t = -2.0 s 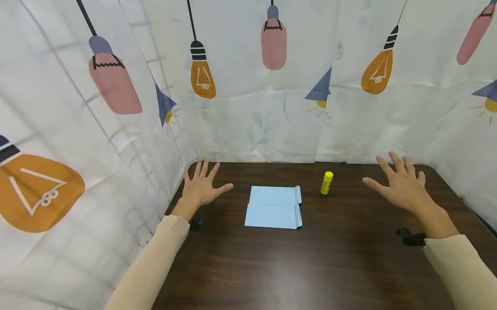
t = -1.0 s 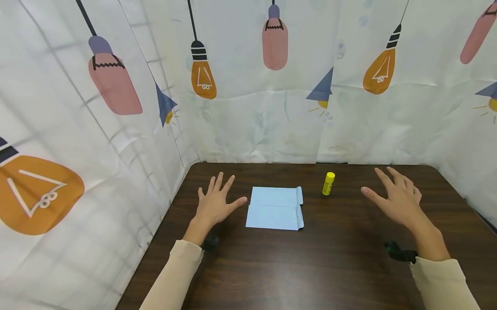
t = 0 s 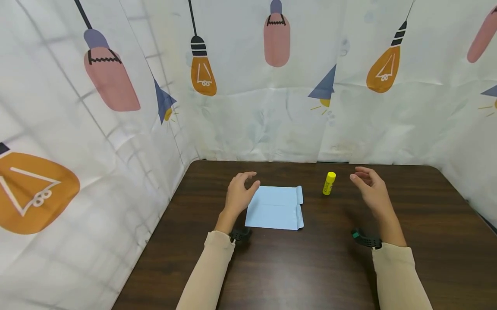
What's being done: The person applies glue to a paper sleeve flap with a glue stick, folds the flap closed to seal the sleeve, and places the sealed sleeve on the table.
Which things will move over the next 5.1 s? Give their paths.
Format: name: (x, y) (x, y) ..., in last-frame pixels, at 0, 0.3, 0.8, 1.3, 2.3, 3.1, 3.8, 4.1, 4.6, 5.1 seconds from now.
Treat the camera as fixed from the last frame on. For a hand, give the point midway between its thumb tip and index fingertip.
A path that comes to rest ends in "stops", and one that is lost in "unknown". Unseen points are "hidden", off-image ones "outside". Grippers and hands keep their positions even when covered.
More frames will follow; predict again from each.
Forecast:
yellow glue stick: (329, 184) (329, 184) (329, 184) (329, 184) (328, 184) (328, 186) (331, 185) (331, 184) (326, 179) (323, 176)
yellow glue stick cap: (332, 176) (332, 176) (332, 176) (331, 176) (331, 176) (331, 178) (335, 176) (335, 175) (332, 169) (322, 163)
left hand: (250, 179) (258, 185) (269, 200) (272, 209) (273, 209) (273, 209) (273, 209) (272, 206) (267, 196) (263, 189)
right hand: (350, 171) (341, 173) (331, 179) (324, 185) (322, 187) (322, 189) (324, 187) (324, 187) (320, 183) (318, 178)

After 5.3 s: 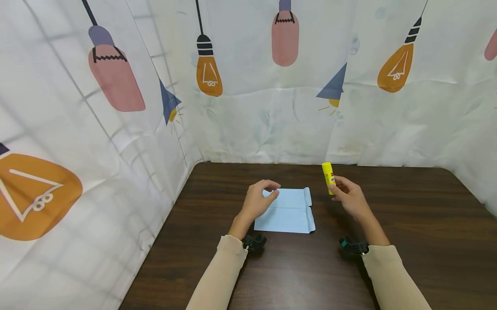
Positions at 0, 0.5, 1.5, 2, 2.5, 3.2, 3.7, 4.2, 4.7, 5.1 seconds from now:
yellow glue stick: (329, 179) (322, 181) (309, 193) (305, 197) (303, 198) (302, 195) (302, 194) (301, 193) stops
yellow glue stick cap: (327, 167) (315, 173) (297, 189) (292, 195) (290, 196) (289, 194) (288, 193) (288, 190) stops
left hand: (272, 191) (279, 191) (284, 192) (286, 197) (285, 199) (283, 196) (282, 195) stops
right hand: (324, 182) (319, 186) (305, 197) (300, 202) (299, 202) (300, 199) (299, 198) (300, 196) stops

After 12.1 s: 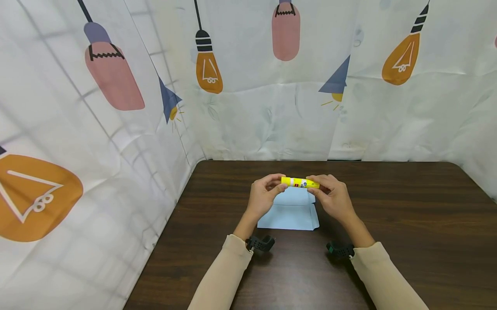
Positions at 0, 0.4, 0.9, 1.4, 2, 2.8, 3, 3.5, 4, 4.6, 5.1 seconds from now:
yellow glue stick cap: (286, 181) (286, 181) (286, 182) (285, 182) (285, 181) (283, 180) (282, 180) (282, 180) (280, 180) (279, 180) (274, 177)
left hand: (280, 182) (280, 182) (280, 183) (279, 183) (279, 182) (277, 181) (277, 181) (276, 181) (274, 180) (273, 180) (269, 177)

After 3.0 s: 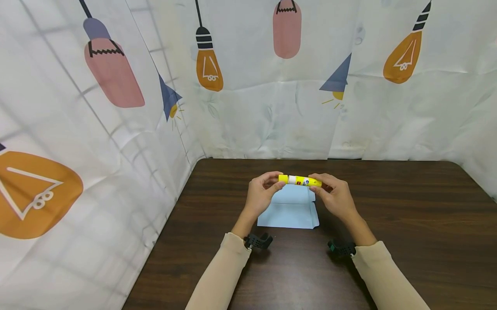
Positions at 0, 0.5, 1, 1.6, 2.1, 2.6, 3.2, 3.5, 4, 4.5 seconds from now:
yellow glue stick cap: (283, 178) (282, 179) (280, 178) (279, 178) (275, 175) (266, 174) (259, 176) (256, 179) (252, 185) (250, 191)
left hand: (277, 180) (277, 179) (275, 179) (273, 178) (269, 176) (261, 175) (252, 177) (251, 179) (247, 186) (246, 191)

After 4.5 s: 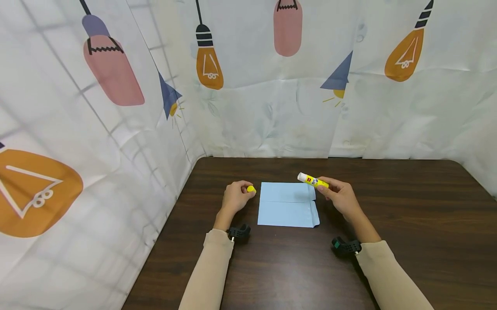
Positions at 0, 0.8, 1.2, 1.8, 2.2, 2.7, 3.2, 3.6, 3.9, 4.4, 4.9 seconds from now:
yellow glue stick: (313, 181) (313, 183) (314, 182) (312, 182) (310, 182) (308, 182) (303, 186) (300, 187) (299, 188) (296, 187) (293, 185)
left hand: (246, 190) (244, 192) (244, 192) (246, 184) (263, 182) (280, 186) (285, 188) (286, 189) (286, 189) (284, 187) (281, 184)
right hand: (312, 184) (312, 186) (313, 186) (311, 185) (309, 185) (306, 186) (301, 189) (299, 191) stops

